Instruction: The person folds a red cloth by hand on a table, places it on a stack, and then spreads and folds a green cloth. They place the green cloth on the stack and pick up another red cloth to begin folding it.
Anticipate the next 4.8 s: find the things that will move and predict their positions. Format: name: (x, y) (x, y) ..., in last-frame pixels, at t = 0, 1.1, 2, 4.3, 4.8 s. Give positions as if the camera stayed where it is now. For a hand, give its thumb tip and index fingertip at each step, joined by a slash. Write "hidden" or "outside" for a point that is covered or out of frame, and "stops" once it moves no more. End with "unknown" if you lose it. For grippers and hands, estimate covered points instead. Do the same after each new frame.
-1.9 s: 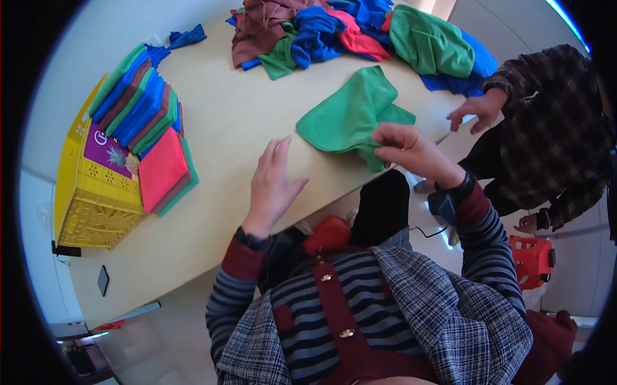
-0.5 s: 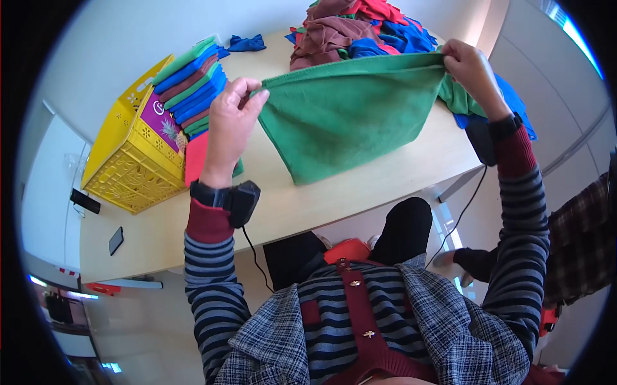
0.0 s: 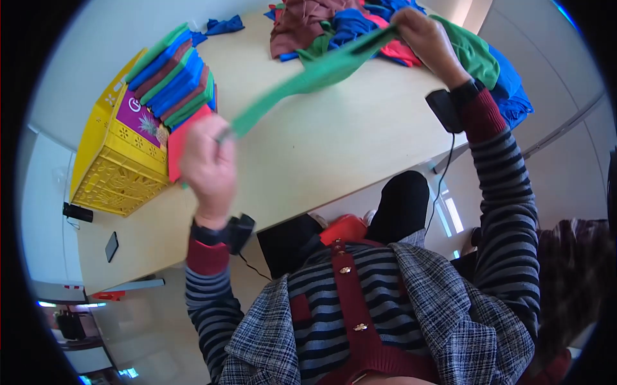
green cloth: (318, 75) (315, 137) (298, 137) (314, 66) (317, 148)
left hand: (231, 132)/(226, 124) (309, 205)/(311, 199) (310, 188)/(305, 188) (236, 113)/(234, 110) (262, 233)/(257, 226)
right hand: (401, 27)/(395, 23) (328, 180)/(326, 174) (323, 190)/(319, 183) unknown

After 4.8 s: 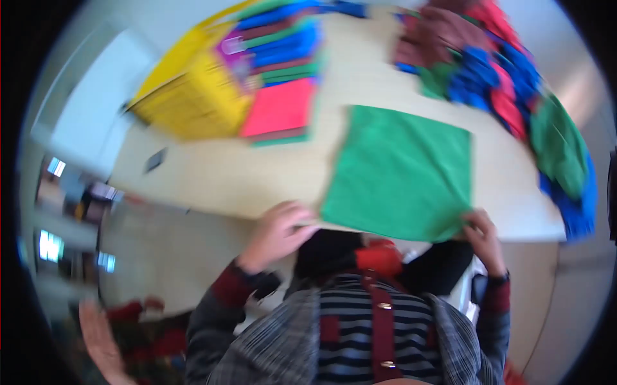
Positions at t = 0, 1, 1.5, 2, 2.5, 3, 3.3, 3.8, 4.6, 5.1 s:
green cloth: (400, 173) (415, 176) (399, 175) stops
left hand: (310, 230)/(309, 221) (348, 218)/(358, 203) (351, 203)/(355, 186) (357, 202)/(367, 170) (115, 315)/(119, 317) (123, 272)/(122, 276) unknown
right hand: (466, 228)/(463, 219) (466, 243)/(466, 238) (470, 209)/(466, 200) (441, 157)/(453, 135) (456, 159)/(459, 138) (453, 149)/(453, 130) (462, 152)/(461, 133) (457, 151)/(458, 133) (452, 158)/(456, 138) (445, 159)/(453, 136)

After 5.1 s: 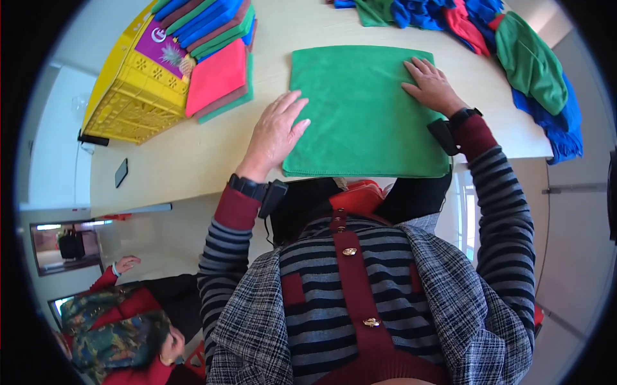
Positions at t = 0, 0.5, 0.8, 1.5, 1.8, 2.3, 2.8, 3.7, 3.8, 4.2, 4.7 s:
right hand: (402, 84)/(406, 60) (376, 88)/(382, 61) (347, 74)/(352, 50) (368, 54)/(376, 37) (395, 61)/(405, 45) (351, 111)/(360, 85) (419, 115)/(432, 93) (398, 134)/(403, 105) (407, 132)/(412, 105) (424, 130)/(431, 105) (356, 142)/(358, 110)

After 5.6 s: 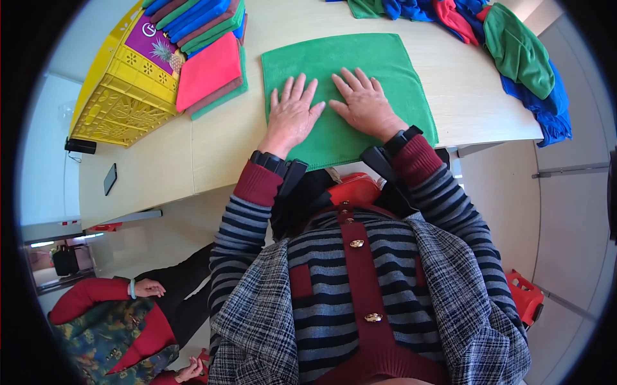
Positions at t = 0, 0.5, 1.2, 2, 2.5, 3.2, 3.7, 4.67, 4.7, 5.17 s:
green cloth: (333, 91) (333, 91) (333, 91) (333, 91) (333, 91) (333, 91) (321, 121) (331, 100) (332, 99) (327, 97)
left hand: (320, 104)/(310, 78) (311, 106)/(298, 82) (321, 71)/(311, 53) (297, 60)/(280, 50) (292, 76)/(275, 62) (278, 175)/(279, 149) (248, 184)/(252, 171) (258, 87)/(252, 90) (259, 87)/(252, 90) (257, 125)/(241, 106)
right hand: (335, 100)/(340, 72) (391, 93)/(397, 69) (322, 66)/(322, 46) unknown

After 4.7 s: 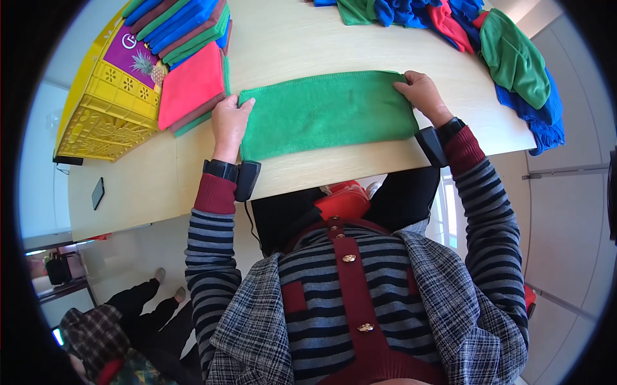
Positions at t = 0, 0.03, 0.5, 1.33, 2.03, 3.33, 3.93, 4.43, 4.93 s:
left hand: (251, 100)/(244, 103) (252, 100)/(244, 103) (254, 144)/(235, 123) (256, 157)/(241, 133) (303, 144)/(288, 115) (292, 123)/(274, 103) unknown
right hand: (394, 83)/(401, 88) (394, 84)/(401, 87) (413, 117)/(413, 99) (415, 123)/(414, 101) (355, 117)/(362, 88) (380, 106)/(377, 82) (408, 99)/(406, 79) (347, 127)/(340, 101) (404, 117)/(404, 97)

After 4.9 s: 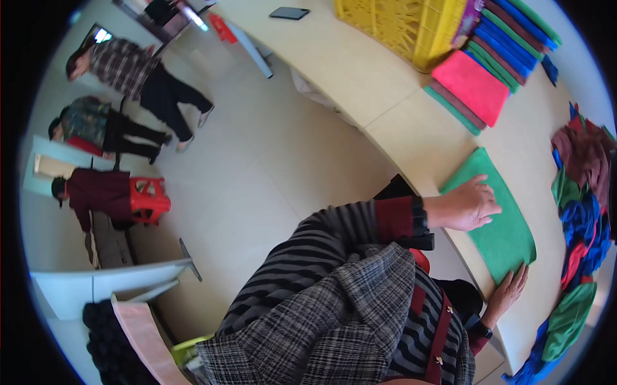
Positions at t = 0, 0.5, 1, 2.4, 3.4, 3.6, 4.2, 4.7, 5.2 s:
green cloth: (496, 227) (496, 227) (496, 227) (494, 209) (514, 235) (507, 243) stops
left hand: (489, 224)/(499, 211) (494, 381)/outside (511, 318)/(536, 319) (477, 167)/(481, 145) (529, 208)/(545, 180) (526, 222)/(545, 201) (495, 218)/(508, 201) (483, 232)/(503, 211) (480, 232)/(499, 210)
right hand: (512, 270)/(524, 260) (514, 272)/(527, 265) (518, 274)/(531, 268) (475, 227)/(501, 211) (447, 240)/(474, 222) (445, 250)/(464, 233) (447, 252)/(468, 237) (466, 260)/(476, 240) (500, 214)/(515, 204)

